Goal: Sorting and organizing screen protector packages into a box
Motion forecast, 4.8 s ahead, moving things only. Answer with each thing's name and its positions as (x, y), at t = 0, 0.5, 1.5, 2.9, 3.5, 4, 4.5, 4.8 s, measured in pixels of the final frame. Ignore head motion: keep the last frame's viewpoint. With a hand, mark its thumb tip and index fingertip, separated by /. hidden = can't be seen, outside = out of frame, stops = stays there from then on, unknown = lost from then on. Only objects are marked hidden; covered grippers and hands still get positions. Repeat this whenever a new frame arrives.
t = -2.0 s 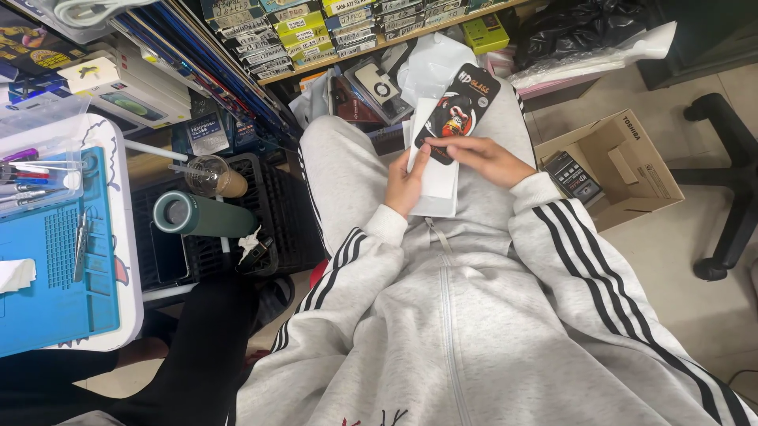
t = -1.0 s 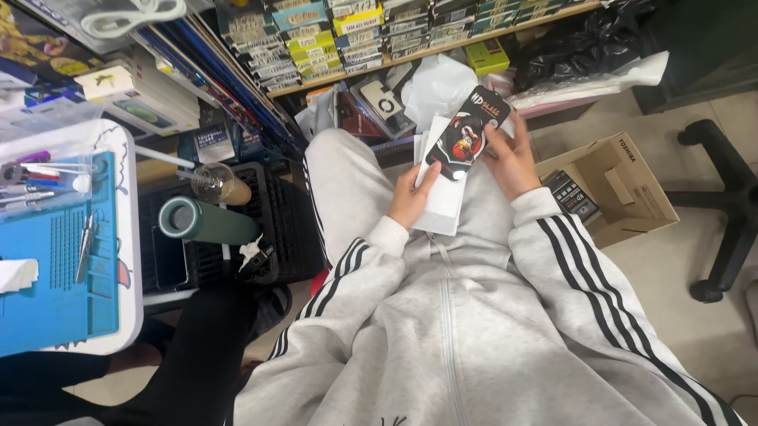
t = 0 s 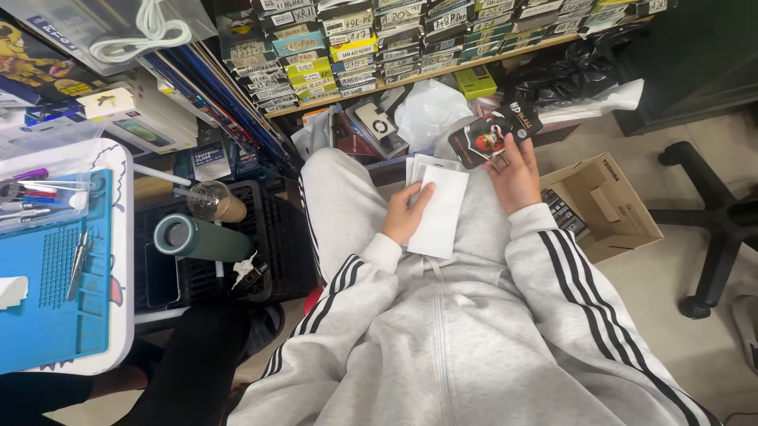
black HD Glass screen protector: (494, 134) (477, 138) (443, 182) hidden hidden hidden hidden hidden
white protective sleeve: (439, 211) (439, 213) (436, 212) (612, 199) (538, 236) hidden hidden hidden
left hand: (432, 186)/(433, 185) (434, 185)/(438, 185) (430, 183)/(434, 183) (435, 189)/(439, 182) (434, 187)/(436, 180) (427, 189)/(430, 180) (415, 189)/(415, 173) (423, 183)/(413, 160)
right hand: (506, 135)/(508, 127) (483, 142)/(486, 126) (464, 168)/(465, 146) (620, 206)/(624, 201) (543, 241)/(547, 236) (536, 246)/(548, 242) (531, 147)/(531, 143) (450, 148)/(447, 142)

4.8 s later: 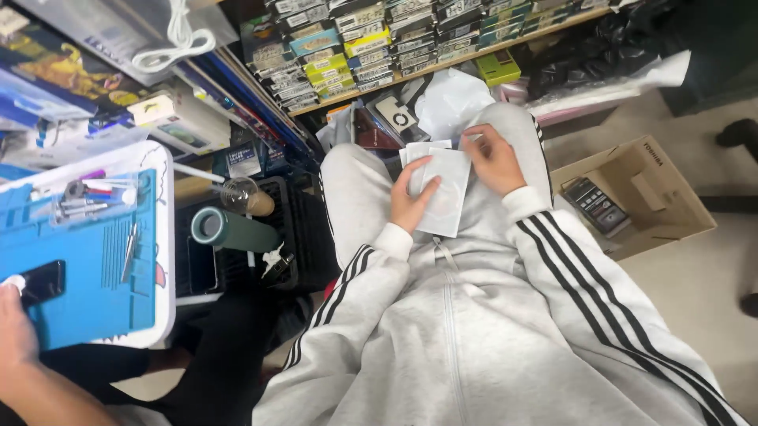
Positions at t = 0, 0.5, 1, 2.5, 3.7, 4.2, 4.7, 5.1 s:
stack of white sleeved screen protectors: (436, 189) (438, 188) (439, 189) (436, 187) (431, 187) (434, 188) (431, 186) (421, 185)
black HD Glass screen protector: hidden hidden hidden (481, 132) (455, 141) (460, 145) (456, 142) (437, 132)
left hand: (440, 175)/(430, 153) (446, 175)/(445, 173) (457, 183)/(451, 179) (441, 169)/(443, 168) (432, 167)/(434, 161) (437, 170)/(440, 163) (434, 166)/(435, 160) (417, 164)/(418, 158)
right hand: (468, 139)/(466, 133) (464, 143)/(459, 142) (476, 138)/(471, 138) (503, 113)/(496, 114) (446, 161)/(437, 138) (466, 129)/(474, 102) (473, 130)/(478, 103) (435, 179)/(423, 176)

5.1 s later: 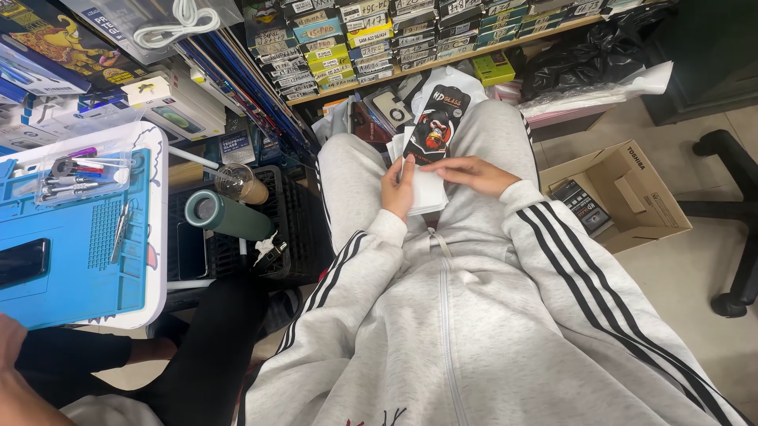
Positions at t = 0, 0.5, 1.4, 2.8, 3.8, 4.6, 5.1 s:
black HD Glass screen protector: (436, 125) (453, 136) stops
left hand: (415, 157)/(415, 151) (429, 159)/(428, 153) (427, 161)/(429, 156) (427, 158)/(428, 152) (430, 159)/(431, 155) (426, 161)/(430, 155) (435, 161)/(435, 154)
right hand: (433, 170)/(421, 168) (460, 130)/(465, 105) (439, 156)/(425, 152) (465, 126)/(463, 109) (449, 142)/(446, 120) (437, 163)/(422, 156) (464, 130)/(470, 121)

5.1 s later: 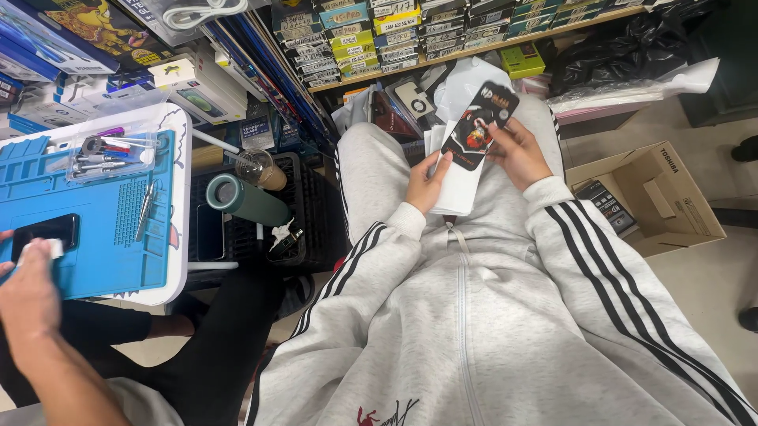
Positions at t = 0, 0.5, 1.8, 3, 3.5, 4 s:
stack of white sleeved screen protectors: (448, 175) (447, 180) (449, 175) (432, 153) (438, 167) (441, 169)
white protective sleeve: (458, 176) (454, 185) (461, 184) (463, 168) (649, 181) (578, 235)
left hand: (456, 154)/(457, 148) (448, 152)/(451, 152) (458, 155)/(460, 156) (438, 149)/(442, 145) (438, 158)/(445, 146) (440, 162)/(448, 150)
right hand: (488, 124)/(495, 115) (479, 132)/(477, 125) (491, 135)/(505, 97) (487, 135)/(490, 118) (671, 194)/(676, 188) (588, 239)/(595, 234)

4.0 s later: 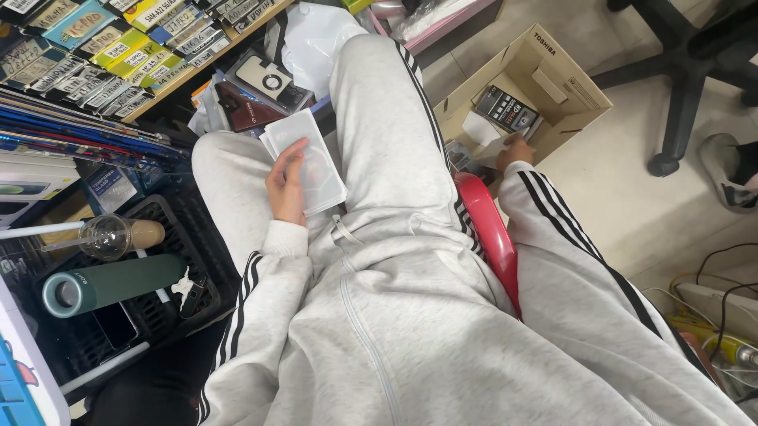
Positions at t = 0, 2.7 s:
stack of white sleeved screen protectors: (306, 163) (315, 206)
left hand: (301, 156)/(303, 140) outside
right hand: (501, 151)/(506, 144) (308, 155)/(281, 193)

